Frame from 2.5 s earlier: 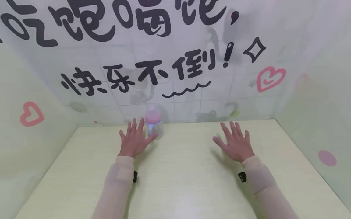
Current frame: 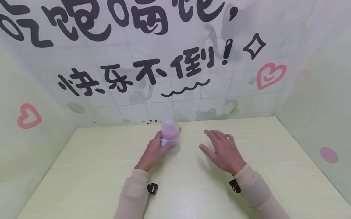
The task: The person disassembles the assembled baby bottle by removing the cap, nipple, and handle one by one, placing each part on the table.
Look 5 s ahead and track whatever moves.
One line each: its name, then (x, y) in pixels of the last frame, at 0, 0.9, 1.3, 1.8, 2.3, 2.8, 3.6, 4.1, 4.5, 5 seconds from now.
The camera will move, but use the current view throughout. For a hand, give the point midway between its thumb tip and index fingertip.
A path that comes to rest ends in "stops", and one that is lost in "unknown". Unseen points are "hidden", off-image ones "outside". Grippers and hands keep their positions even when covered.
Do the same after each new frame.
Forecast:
clear baby bottle body: (172, 145) (190, 154) (192, 158) (193, 163) (193, 163) (192, 161) (188, 155) stops
clear dome bottle cap: (170, 127) (192, 136) (196, 138) (199, 140) (199, 140) (205, 135) (214, 132) (213, 138) (212, 151) (210, 157)
pink nipple ring with straw: (171, 133) (192, 142) (195, 144) (197, 146) (197, 146) (196, 145) (190, 138) stops
blue bottle handle ring: (168, 141) (186, 149) (189, 151) (190, 154) (190, 154) (190, 152) (185, 147) stops
left hand: (167, 137) (186, 147) (190, 151) (191, 155) (192, 155) (190, 153) (184, 147) stops
right hand: (197, 139) (192, 137) (192, 138) (192, 140) (193, 141) (200, 135) (210, 132) (207, 138) (205, 149) (204, 156)

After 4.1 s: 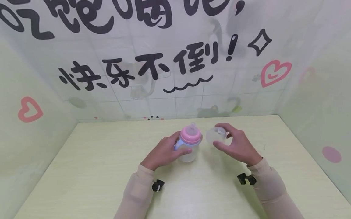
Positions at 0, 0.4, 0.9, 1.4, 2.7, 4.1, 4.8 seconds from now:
clear dome bottle cap: (216, 136) (214, 148) (212, 155) (212, 156) (209, 158) hidden hidden
pink nipple ring with straw: (191, 134) (190, 133) (191, 134) (191, 134) (194, 136) (198, 139) (198, 139)
left hand: (185, 143) (184, 142) (185, 143) (185, 142) (187, 145) (191, 148) (190, 147)
right hand: (210, 135) (207, 146) (206, 153) (205, 155) (196, 133) (193, 139) (197, 131)

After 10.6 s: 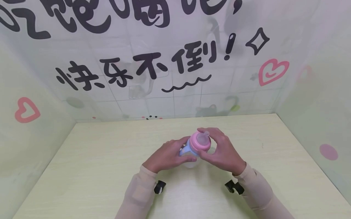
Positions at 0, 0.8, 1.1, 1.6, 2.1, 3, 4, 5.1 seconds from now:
clear baby bottle body: (191, 158) (191, 158) (191, 156) (190, 156) (189, 155) (186, 151) stops
pink nipple ring with straw: (201, 141) (204, 133) (210, 129) (219, 127) (223, 130) (204, 159) (216, 164) (218, 170)
blue bottle handle ring: (189, 149) (193, 147) (196, 145) (195, 144) (192, 142) (189, 139) stops
left hand: (192, 150) (191, 151) (190, 150) (189, 149) (186, 147) (183, 143) stops
right hand: (192, 140) (198, 133) (205, 127) (214, 126) (216, 129) (197, 160) (209, 165) (216, 172)

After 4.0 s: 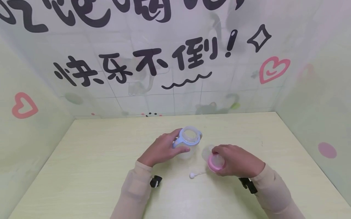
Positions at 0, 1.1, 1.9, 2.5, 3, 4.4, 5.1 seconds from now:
pink nipple ring with straw: (216, 162) (218, 168) (221, 168) stops
blue bottle handle ring: (189, 136) (188, 136) (189, 136) (192, 136) (194, 137) (204, 122) (211, 114)
right hand: (209, 162) (215, 170) (214, 158) (202, 136) (193, 139) (201, 125) (206, 115)

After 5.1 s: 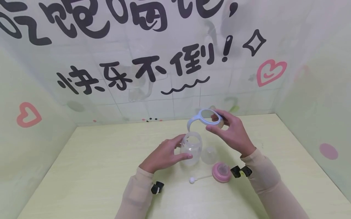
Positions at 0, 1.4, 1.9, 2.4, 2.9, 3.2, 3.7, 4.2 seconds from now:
blue bottle handle ring: (209, 117) (208, 129) (209, 132) stops
right hand: (204, 119) (204, 133) (204, 135) (204, 134) (205, 133) (209, 126) (188, 137) (186, 144)

